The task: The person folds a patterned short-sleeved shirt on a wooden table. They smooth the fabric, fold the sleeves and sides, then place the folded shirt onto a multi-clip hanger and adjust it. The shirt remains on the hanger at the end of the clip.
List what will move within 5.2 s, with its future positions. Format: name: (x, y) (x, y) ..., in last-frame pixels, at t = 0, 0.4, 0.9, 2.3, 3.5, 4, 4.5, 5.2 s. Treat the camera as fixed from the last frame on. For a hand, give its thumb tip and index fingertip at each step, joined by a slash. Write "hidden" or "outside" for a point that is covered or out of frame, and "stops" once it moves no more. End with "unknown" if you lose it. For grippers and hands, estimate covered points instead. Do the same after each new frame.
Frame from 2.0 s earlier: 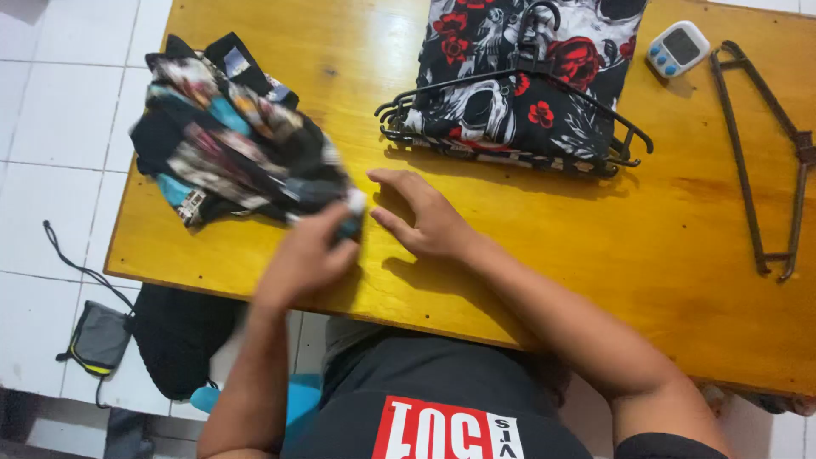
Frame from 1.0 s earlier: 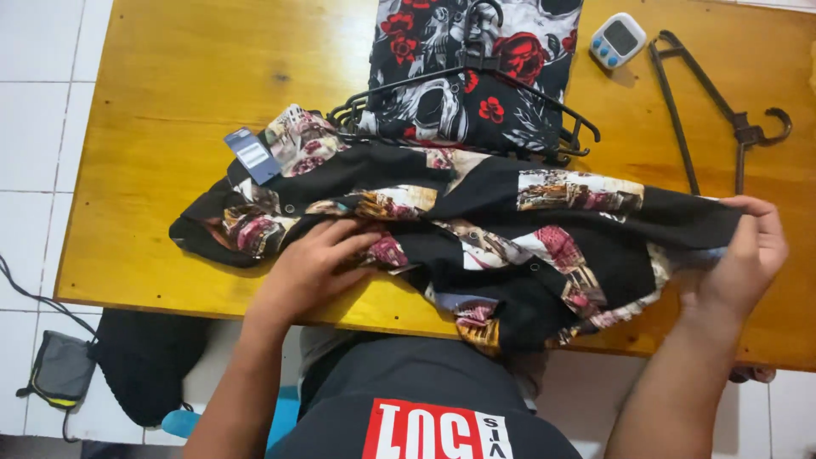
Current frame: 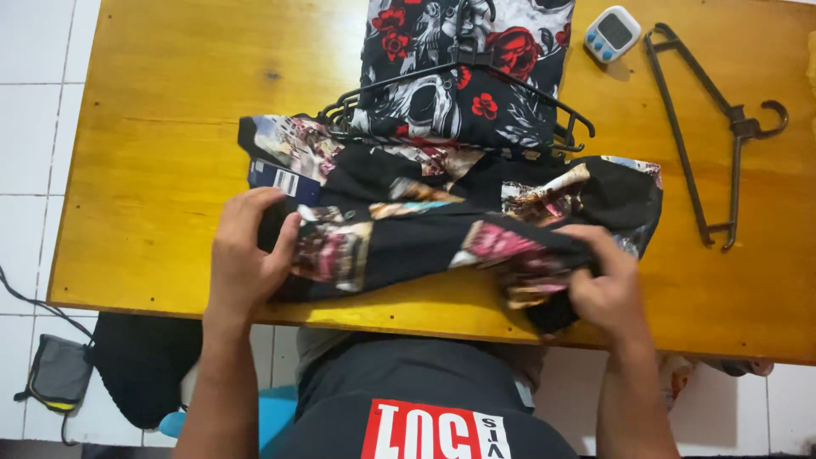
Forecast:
black patterned short-sleeved shirt: (440, 229) (456, 222) (475, 224) (539, 240) (558, 254) (538, 233) (482, 238) (447, 250)
left hand: (300, 218)/(286, 197) (332, 243)/(309, 227) (430, 324)/(473, 312) (484, 297)/(457, 185) (422, 242)/(399, 244) (339, 196)/(343, 163) (268, 194)/(276, 179) (246, 212)/(256, 197)
right hand: (577, 276)/(553, 232) (609, 259)/(595, 198) (469, 314)/(477, 255) (491, 300)/(488, 250) (736, 242)/(745, 224) (781, 218)/(750, 174) (761, 200)/(745, 170) (546, 253)/(540, 222)

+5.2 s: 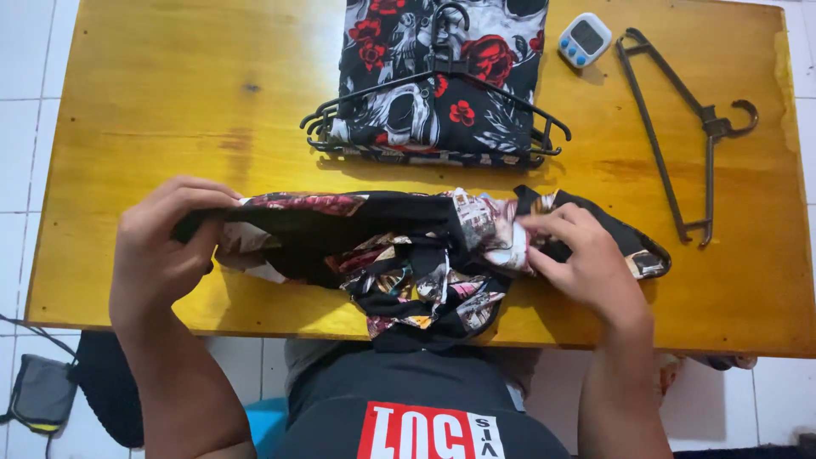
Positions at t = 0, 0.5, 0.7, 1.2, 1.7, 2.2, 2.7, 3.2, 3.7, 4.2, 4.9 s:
black patterned short-sleeved shirt: (427, 255) (455, 261) (455, 260) (466, 255) (442, 186) (437, 185) (439, 195) (453, 210) (441, 217) (438, 234) (433, 221)
left hand: (223, 222)/(231, 207) (251, 269)/(247, 206) (256, 249)/(248, 210) (212, 249)/(174, 217) (280, 101)/(256, 55) (391, 293)/(411, 274) (358, 285)/(345, 304) (349, 259)/(355, 239) (271, 302)/(258, 264) (161, 339)/(164, 304) (137, 260)/(150, 241)
right hand: (527, 255)/(520, 225) (667, 207)/(693, 205) (739, 221)/(719, 220) (719, 239)/(752, 242) (640, 122)/(647, 87) (457, 335)/(471, 280) (594, 280)/(593, 263) (766, 264)/(734, 268) (678, 339)/(660, 344) (685, 330)/(697, 353) (731, 264)/(657, 276)

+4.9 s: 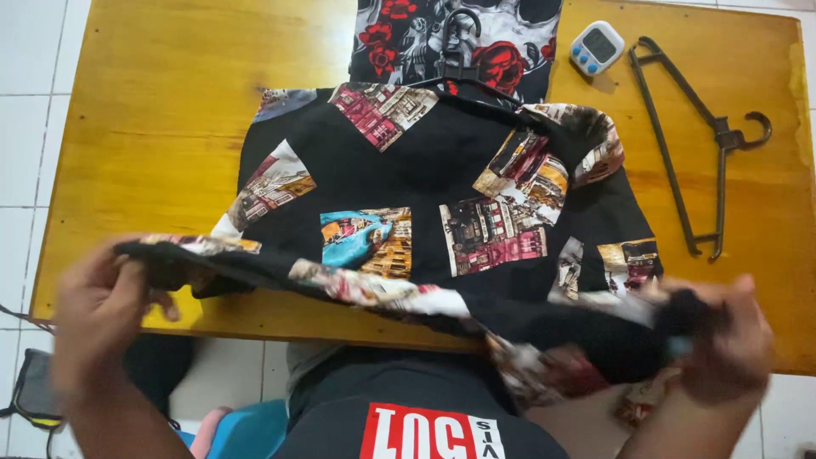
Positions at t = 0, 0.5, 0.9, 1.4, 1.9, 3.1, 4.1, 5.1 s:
left hand: (141, 263)/(154, 244) (183, 247)/(174, 222) (72, 302)/(85, 288) (177, 272)/(190, 273) (201, 257)/(200, 267) (191, 247)/(199, 245) (179, 265)/(192, 261) (301, 132)/(305, 73)
right hand: (746, 281)/(668, 291) (571, 357)/(567, 325) (656, 310)/(648, 304) (646, 285)/(633, 280) (706, 242)/(737, 245) (705, 235)/(691, 235) (683, 273)/(675, 274) (597, 165)/(611, 129)

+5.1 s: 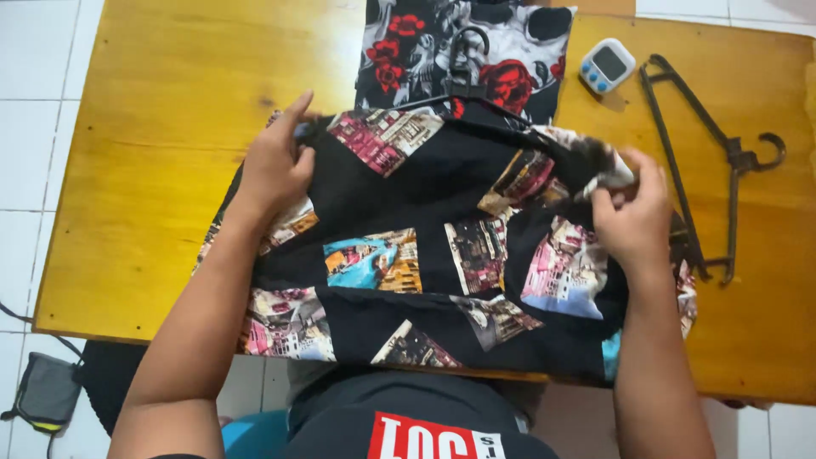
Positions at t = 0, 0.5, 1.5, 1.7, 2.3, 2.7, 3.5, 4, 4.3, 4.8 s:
black patterned short-sleeved shirt: (440, 242) (441, 245) (434, 254) (435, 253) (431, 264) (430, 261) (426, 268) (420, 276) (419, 281) (424, 271)
left hand: (304, 153)/(310, 95) (260, 132)/(254, 117) (270, 193)/(266, 174) (258, 186)/(250, 169) (234, 158)/(220, 151) (255, 178)/(249, 171) (279, 229)/(286, 194) (243, 241)/(240, 225) (253, 262)/(240, 254) (226, 178)/(218, 173)
right hand: (604, 190)/(619, 155) (649, 182)/(656, 169) (642, 229)/(600, 214) (666, 221)/(635, 213) (643, 194)/(649, 189) (633, 202)/(637, 194) (618, 220)/(633, 217) (633, 295)/(625, 275) (612, 313)/(604, 303) (654, 220)/(664, 224)

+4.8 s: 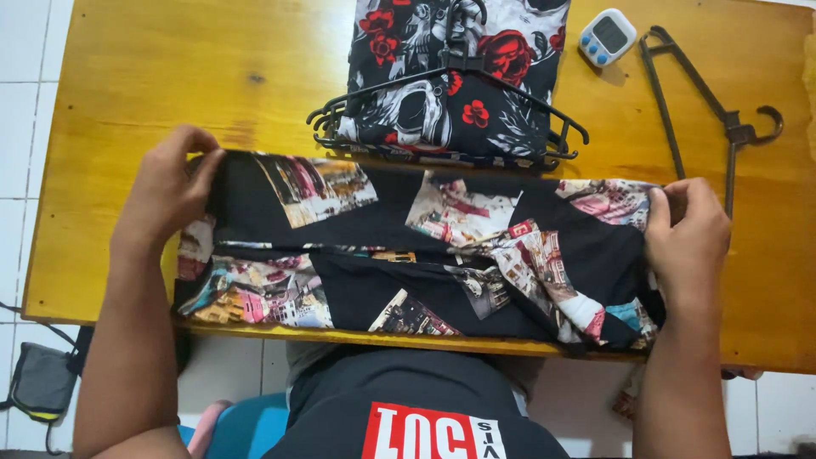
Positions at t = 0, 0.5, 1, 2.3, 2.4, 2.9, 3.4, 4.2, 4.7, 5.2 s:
black patterned short-sleeved shirt: (427, 251) (433, 236) (427, 239) (422, 236) (422, 237) (414, 229) (414, 230) (434, 247) (431, 267) (432, 266)
left hand: (219, 158)/(210, 153) (226, 155)/(215, 124) (511, 291)/(553, 261) (522, 277)/(533, 264) (527, 275)/(536, 257) (510, 184)/(513, 181) (509, 194)/(507, 178) (414, 295)/(407, 289) (382, 392)/(393, 380) (256, 339)/(219, 332)
right hand: (659, 196)/(670, 200) (582, 272)/(610, 245) (597, 245)/(589, 261) (573, 287)/(578, 251) (559, 309)/(573, 239) (621, 240)/(611, 241) (631, 207)/(625, 230) (608, 303)/(616, 298) (644, 379)/(654, 385) (652, 313)/(643, 333)

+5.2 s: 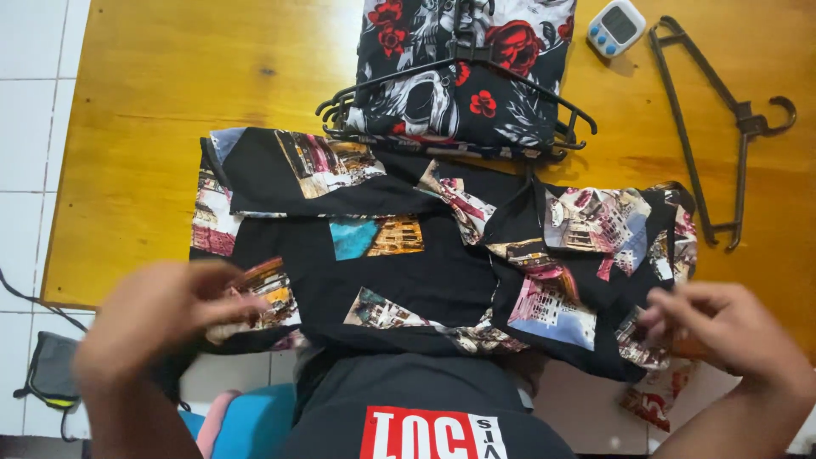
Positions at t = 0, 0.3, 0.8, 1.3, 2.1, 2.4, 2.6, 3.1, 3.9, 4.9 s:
left hand: (268, 313)/(232, 307) (226, 151)/(211, 111) (221, 150)/(218, 131) (265, 184)/(256, 174) (472, 226)/(469, 216) (535, 220)/(528, 199) (532, 219)/(527, 182) (526, 237)/(542, 211) (528, 227)/(535, 214) (498, 303)/(499, 285)
right hand: (660, 300)/(650, 320) (657, 225)/(661, 199) (700, 177)/(703, 170) (646, 207)/(684, 194) (597, 208)/(607, 189) (636, 195)/(636, 193) (648, 191)/(642, 194) (639, 219)/(638, 204) (650, 216)/(667, 194) (593, 298)/(619, 302)

